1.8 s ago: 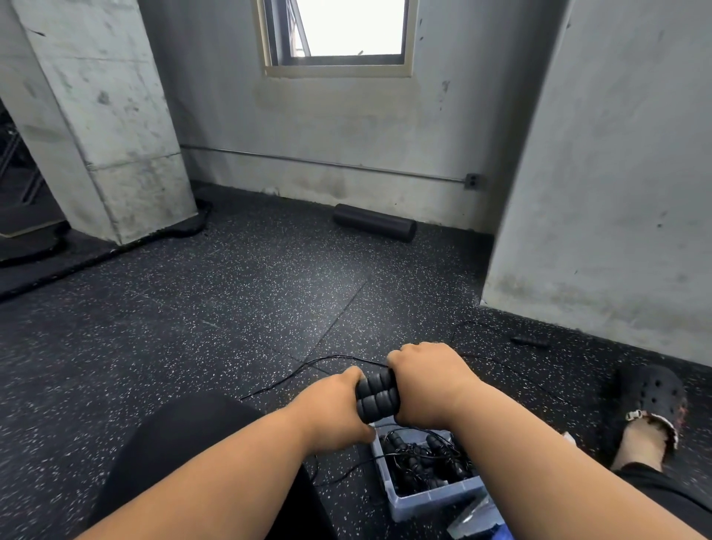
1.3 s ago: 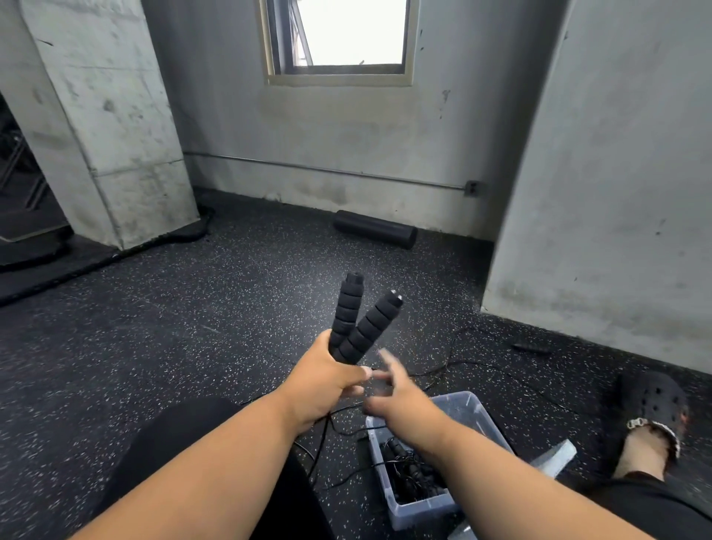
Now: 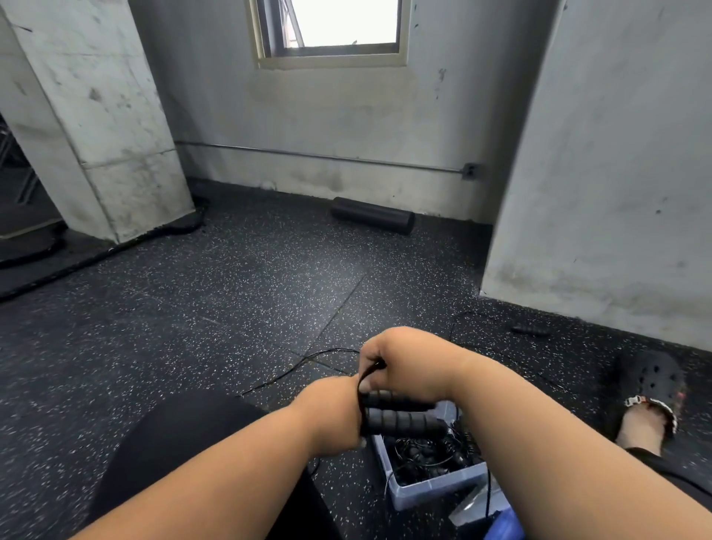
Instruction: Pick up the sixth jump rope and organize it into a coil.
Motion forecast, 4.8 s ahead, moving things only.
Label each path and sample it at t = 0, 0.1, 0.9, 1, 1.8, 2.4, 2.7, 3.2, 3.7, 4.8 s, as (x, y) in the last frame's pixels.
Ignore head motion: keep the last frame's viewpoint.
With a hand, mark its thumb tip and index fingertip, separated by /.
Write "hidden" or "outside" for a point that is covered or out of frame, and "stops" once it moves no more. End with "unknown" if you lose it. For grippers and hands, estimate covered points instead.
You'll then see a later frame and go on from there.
black jump rope with foam handles: (384, 415) (390, 411) (351, 378) (358, 394) (345, 353) (385, 392) (376, 374) (334, 331) (381, 401) (367, 353)
left hand: (358, 434)/(361, 402) (374, 437)/(379, 396) (346, 398)/(340, 370) (361, 411)/(360, 377) (350, 380)/(338, 342) (399, 426)/(395, 377) (394, 409)/(384, 354) (347, 356)/(333, 320) (382, 447)/(392, 384) (383, 402)/(381, 336)
right hand: (361, 388)/(364, 381) (370, 376)/(383, 368) (362, 386)/(376, 385) (364, 394)/(378, 381) (363, 385)/(375, 394) (376, 349)/(393, 348) (385, 341)/(397, 353) (367, 377)/(384, 391) (386, 367)/(403, 362) (387, 356)/(403, 381)

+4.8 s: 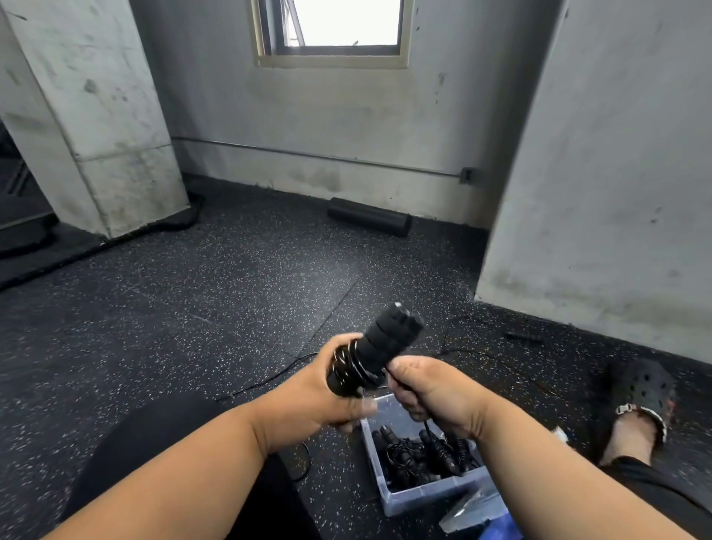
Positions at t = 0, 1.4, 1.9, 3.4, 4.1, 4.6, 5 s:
black jump rope with foam handles: (360, 360) (370, 387) (379, 398) (350, 352) (341, 352) (349, 377) (384, 430)
left hand: (376, 411)/(375, 343) (373, 438)/(382, 400) (396, 448)/(394, 361) (373, 350)/(364, 352) (364, 368)/(345, 347) (366, 403)/(342, 372) (382, 460)/(390, 408)
right hand: (381, 363)/(396, 390) (388, 376)/(386, 393) (383, 385)/(388, 398) (375, 378)/(367, 375) (417, 347)/(415, 335) (402, 331)/(391, 332) (398, 373)/(352, 365)

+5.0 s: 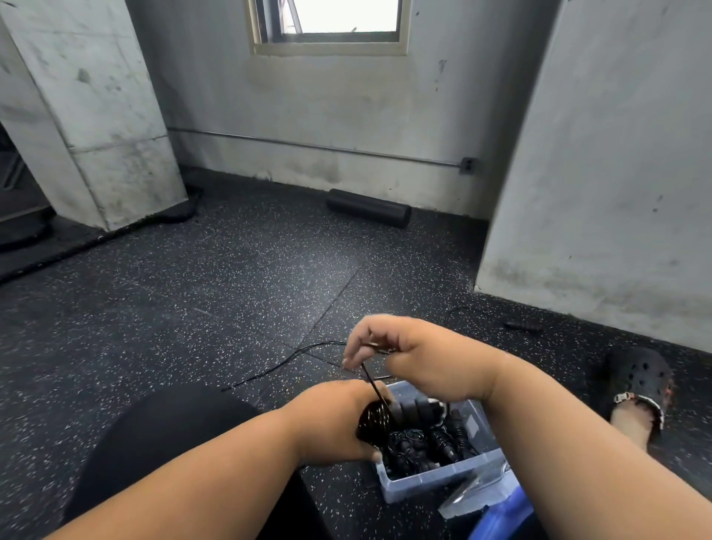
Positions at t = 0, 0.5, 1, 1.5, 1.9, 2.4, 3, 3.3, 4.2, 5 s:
black jump rope with foam handles: (384, 419) (354, 339) (342, 338) (342, 334) (343, 335) (344, 332) (337, 330) (336, 329) (356, 339) (362, 348)
left hand: (382, 449)/(390, 397) (377, 357)/(351, 316) (362, 345)/(350, 334) (365, 339)/(352, 329) (368, 340)/(345, 324) (351, 320)/(344, 321) (354, 321)/(341, 320) (352, 325)/(342, 315) (381, 351)/(365, 329) (381, 361)/(370, 343)
right hand: (397, 362)/(351, 354) (422, 376)/(404, 347) (375, 362)/(356, 347) (363, 363)/(374, 328) (362, 365)/(372, 329) (358, 361)/(355, 360) (352, 385)/(361, 389) (356, 390)/(373, 393) (366, 328)/(374, 330) (379, 353)/(384, 353)

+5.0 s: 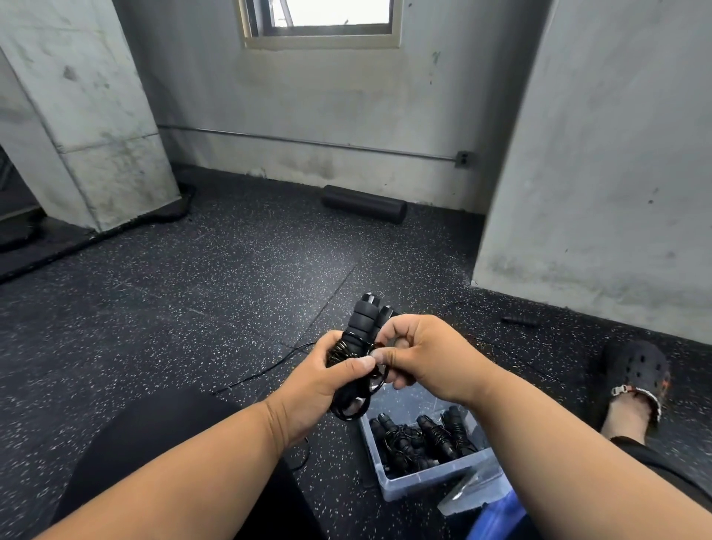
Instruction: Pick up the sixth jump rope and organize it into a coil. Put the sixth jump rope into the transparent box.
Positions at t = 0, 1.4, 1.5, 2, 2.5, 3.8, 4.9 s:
black jump rope with foam handles: (356, 350) (345, 349) (343, 346) (347, 356) (351, 349) (368, 354) (377, 350)
left hand: (375, 362)/(364, 344) (352, 357)/(351, 360) (357, 355)/(352, 357) (345, 321)/(367, 336) (348, 335)/(349, 346) (369, 337)/(368, 349) (366, 308)/(381, 332)
right hand: (373, 354)/(379, 354) (360, 366)/(365, 357) (360, 362)/(363, 358) (366, 348)/(362, 347) (357, 345)/(362, 341) (389, 348)/(403, 349) (384, 327)/(371, 348)

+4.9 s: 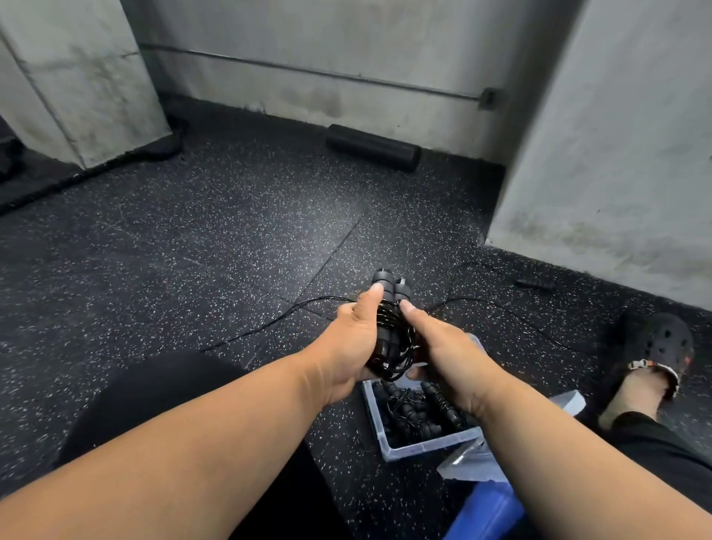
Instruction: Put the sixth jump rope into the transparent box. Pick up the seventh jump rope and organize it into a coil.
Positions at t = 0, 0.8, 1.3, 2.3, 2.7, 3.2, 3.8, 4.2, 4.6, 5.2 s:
black jump rope with foam handles: (390, 327) (434, 372) (430, 397) (420, 401) stops
black jump rope with foam handles: (328, 297) (328, 297) (328, 297) (328, 297) (328, 297) (328, 297) (328, 297) (328, 297) (333, 296) (350, 304)
left hand: (381, 280)/(396, 307) (390, 271)/(400, 303) (399, 276)/(405, 304) (401, 275)/(406, 294) (395, 294)/(394, 286) (376, 289)/(375, 288) (372, 284)/(368, 286) (378, 283)/(373, 284) (365, 278)/(357, 284) (361, 282)/(359, 268)
right hand: (401, 304)/(385, 326) (422, 362)/(440, 370) (422, 390)/(441, 380) (423, 366)/(423, 372) (408, 328)/(405, 332) (397, 354)/(387, 341) (390, 346)/(387, 346) (397, 347)/(385, 339) (397, 342)/(394, 345) (380, 303)/(372, 305)

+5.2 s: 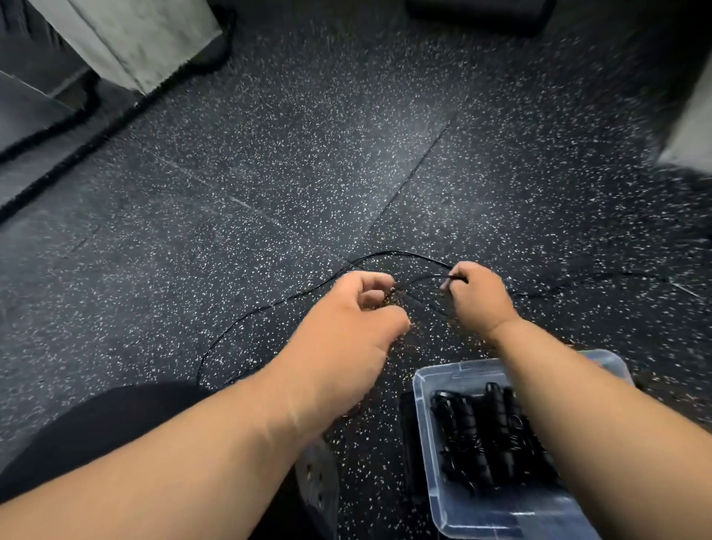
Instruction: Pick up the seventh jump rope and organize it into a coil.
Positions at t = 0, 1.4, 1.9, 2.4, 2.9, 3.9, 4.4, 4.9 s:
black jump rope with foam handles: (417, 273) (312, 492) outside (128, 461) outside outside (257, 518) outside
left hand: (403, 315)/(403, 278) outside outside unknown
right hand: (459, 287)/(446, 291) outside unknown

